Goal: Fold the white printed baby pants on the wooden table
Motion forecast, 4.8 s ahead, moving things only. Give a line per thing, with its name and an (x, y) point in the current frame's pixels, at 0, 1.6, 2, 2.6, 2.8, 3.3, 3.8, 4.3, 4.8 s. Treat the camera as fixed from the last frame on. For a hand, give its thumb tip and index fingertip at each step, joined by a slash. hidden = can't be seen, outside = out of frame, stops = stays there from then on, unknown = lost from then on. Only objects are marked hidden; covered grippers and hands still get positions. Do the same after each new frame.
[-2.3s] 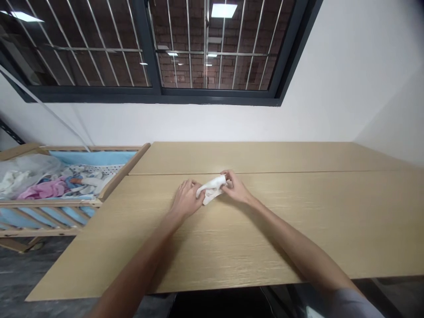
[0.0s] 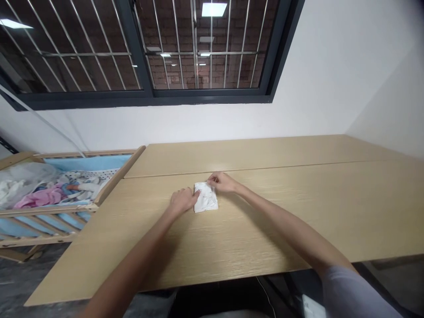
white printed baby pants: (206, 197) hidden outside (187, 247) (202, 223) (207, 213) (205, 210) (204, 213) (195, 219)

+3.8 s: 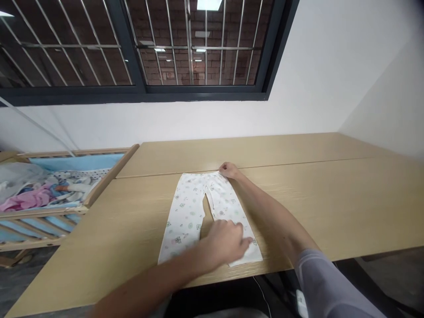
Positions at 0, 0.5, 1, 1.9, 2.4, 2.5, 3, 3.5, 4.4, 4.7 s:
white printed baby pants: (201, 210) (200, 213) (189, 221) (184, 224) (184, 224) (184, 224) (184, 224) (184, 224) (189, 205) (190, 199)
left hand: (253, 238)/(238, 239) (256, 255)/(251, 261) (181, 257)/(178, 281) (182, 285)/(176, 260) (189, 291)/(189, 262) (189, 290)/(189, 262) (188, 290)/(190, 262) (189, 292)/(193, 267) (180, 186)/(183, 186) (181, 177)/(183, 178)
right hand: (221, 171)/(220, 171) (218, 172)/(219, 170) (191, 168)/(191, 167) (161, 203)/(161, 191) (175, 223)/(167, 208) (178, 205)/(173, 192) (183, 185)/(179, 176) (195, 275)/(192, 264) (198, 186)/(197, 187) (196, 177)/(195, 178)

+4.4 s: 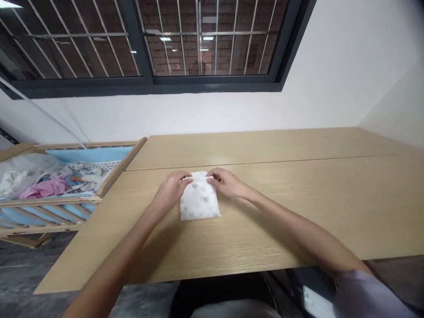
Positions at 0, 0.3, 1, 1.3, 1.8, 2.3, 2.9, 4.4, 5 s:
white printed baby pants: (199, 198) (199, 192) (197, 184) (197, 184) (197, 184) (202, 188) (204, 185) (204, 185) (209, 191)
left hand: (190, 178)/(192, 179) (189, 171)/(191, 172) (208, 226)/(195, 215) (206, 226)/(193, 210) (190, 215)/(192, 213) (189, 211)/(188, 217) (190, 176)/(192, 178) (202, 196)/(202, 181) (208, 190)/(201, 180)
right hand: (208, 179)/(206, 181) (204, 170)/(203, 171) (186, 215)/(175, 205) (189, 190)/(183, 180) (197, 187)/(192, 176) (220, 209)/(214, 209) (215, 174)/(213, 174) (212, 194)/(208, 177) (216, 176)/(223, 170)

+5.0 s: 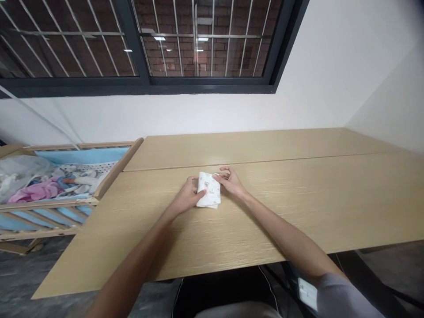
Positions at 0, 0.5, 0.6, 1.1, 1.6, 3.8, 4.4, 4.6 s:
white printed baby pants: (209, 190) (208, 195) (206, 195) (206, 195) (206, 195) outside (154, 297) (194, 251)
left hand: (207, 189)/(200, 179) (201, 193)/(195, 185) (210, 201)/(203, 190) (228, 223)/(215, 208) (224, 225)/(212, 207) outside (86, 254)/(84, 247) (150, 205)/(148, 203)
right hand: (215, 176)/(221, 170) (210, 181)/(212, 176) (209, 181)/(207, 174) (202, 208)/(193, 200) (203, 184)/(197, 176) outside/(149, 317) (196, 269)/(196, 249) (227, 198)/(221, 189)

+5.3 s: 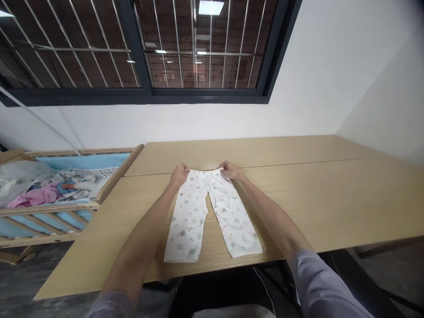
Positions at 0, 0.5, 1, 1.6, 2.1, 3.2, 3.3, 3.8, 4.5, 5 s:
white printed baby pants: (207, 208) (205, 207) (205, 210) (190, 220) (189, 213) (189, 213) (189, 213) (201, 206) (202, 188) (202, 188)
left hand: (193, 170)/(189, 167) (266, 236)/(247, 237) (257, 245)/(252, 250) (173, 251)/(173, 270) (177, 264)/(177, 256) (177, 268)/(184, 254) (180, 272)/(187, 259) (187, 224)/(194, 214) (200, 197)/(196, 189) (203, 228)/(199, 216)
right hand: (222, 172)/(220, 167) (222, 170)/(222, 168) (220, 172)/(221, 172) (189, 172)/(188, 169) (171, 211)/(165, 196) (196, 248)/(188, 237) (205, 274)/(195, 251) (214, 218)/(210, 219) (204, 184)/(200, 176) (191, 212)/(181, 202)

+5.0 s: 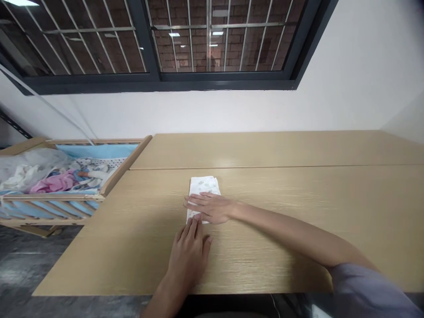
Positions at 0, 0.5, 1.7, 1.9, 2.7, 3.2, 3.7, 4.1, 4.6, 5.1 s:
white printed baby pants: (203, 194) (203, 194) (206, 189) (208, 189) (208, 189) (209, 185) (212, 195) stops
left hand: (207, 237)/(204, 222) (196, 231)/(201, 225) (191, 178)/(192, 180) (196, 179)/(191, 171) (211, 197)/(203, 180) (201, 189)/(203, 185) (207, 195)/(201, 189) (219, 206)/(218, 202) (224, 217)/(219, 206) (204, 193)/(197, 195)
right hand: (195, 217)/(185, 204) (201, 197)/(194, 182) (216, 175)/(215, 175) (211, 179)/(209, 174) (216, 201)/(215, 180) (218, 188)/(216, 176) (212, 180)/(214, 173) (210, 190)/(201, 182) (212, 190)/(203, 180) (215, 180)/(213, 174)

